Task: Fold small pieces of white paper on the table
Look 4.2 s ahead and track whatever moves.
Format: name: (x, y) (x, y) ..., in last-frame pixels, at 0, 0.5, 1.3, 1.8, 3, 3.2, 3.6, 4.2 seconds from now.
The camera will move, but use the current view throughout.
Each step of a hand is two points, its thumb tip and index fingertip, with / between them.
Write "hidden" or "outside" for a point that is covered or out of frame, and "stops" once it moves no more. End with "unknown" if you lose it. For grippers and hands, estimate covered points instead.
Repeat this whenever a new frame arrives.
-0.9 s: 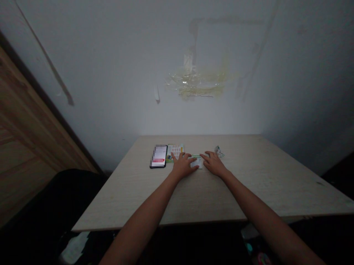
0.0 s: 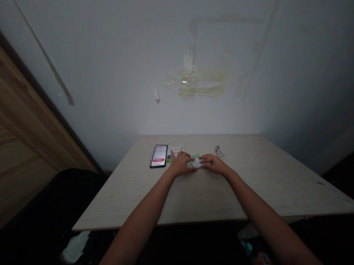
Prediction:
left hand: (197, 170)/(195, 161) (197, 165)/(195, 162) (195, 165)/(190, 153) (194, 165)/(193, 159) (195, 168)/(195, 161) (195, 168)/(195, 162) (195, 164)/(194, 162) (196, 161)/(194, 157)
right hand: (201, 167)/(199, 164) (200, 167)/(199, 164) (204, 161)/(200, 150) (207, 161)/(203, 159) (204, 167)/(201, 162) (204, 167)/(201, 162) (204, 163)/(202, 164) (203, 157)/(204, 159)

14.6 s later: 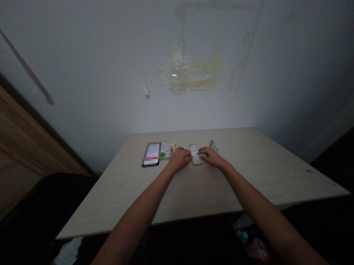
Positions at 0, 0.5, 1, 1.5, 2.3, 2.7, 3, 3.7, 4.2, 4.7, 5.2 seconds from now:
left hand: (192, 158)/(192, 157) (194, 162)/(191, 158) stops
right hand: (200, 157)/(197, 155) (200, 159)/(197, 155) (201, 162)/(197, 156) (203, 166)/(197, 156) (201, 157)/(198, 156) (202, 160)/(198, 156) (203, 164)/(198, 156) (202, 162)/(199, 159) (201, 158)/(200, 158) (200, 156)/(199, 157) (199, 156)/(198, 156)

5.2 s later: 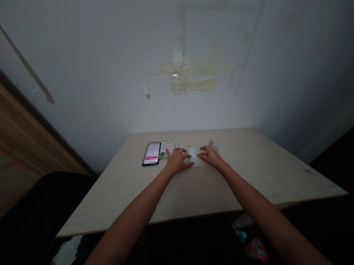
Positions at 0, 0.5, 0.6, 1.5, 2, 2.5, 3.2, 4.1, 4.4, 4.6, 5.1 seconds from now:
right hand: (199, 156)/(198, 156) (198, 153)/(197, 152) (198, 153)/(197, 152) (197, 152)/(196, 148) (198, 156)/(198, 156) (198, 154)/(197, 154) (197, 151)/(195, 149) (197, 152)/(195, 151) stops

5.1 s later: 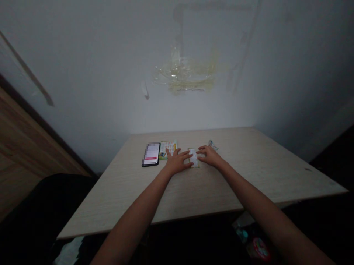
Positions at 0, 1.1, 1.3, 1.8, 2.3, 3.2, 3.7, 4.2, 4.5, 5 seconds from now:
right hand: (198, 157)/(196, 153) (200, 168)/(196, 153) (199, 163)/(197, 155) (198, 156)/(197, 156) (197, 152)/(195, 151) (197, 152)/(194, 148) (197, 153)/(195, 151) (197, 156)/(196, 152) (198, 160)/(196, 153) (200, 166)/(196, 154)

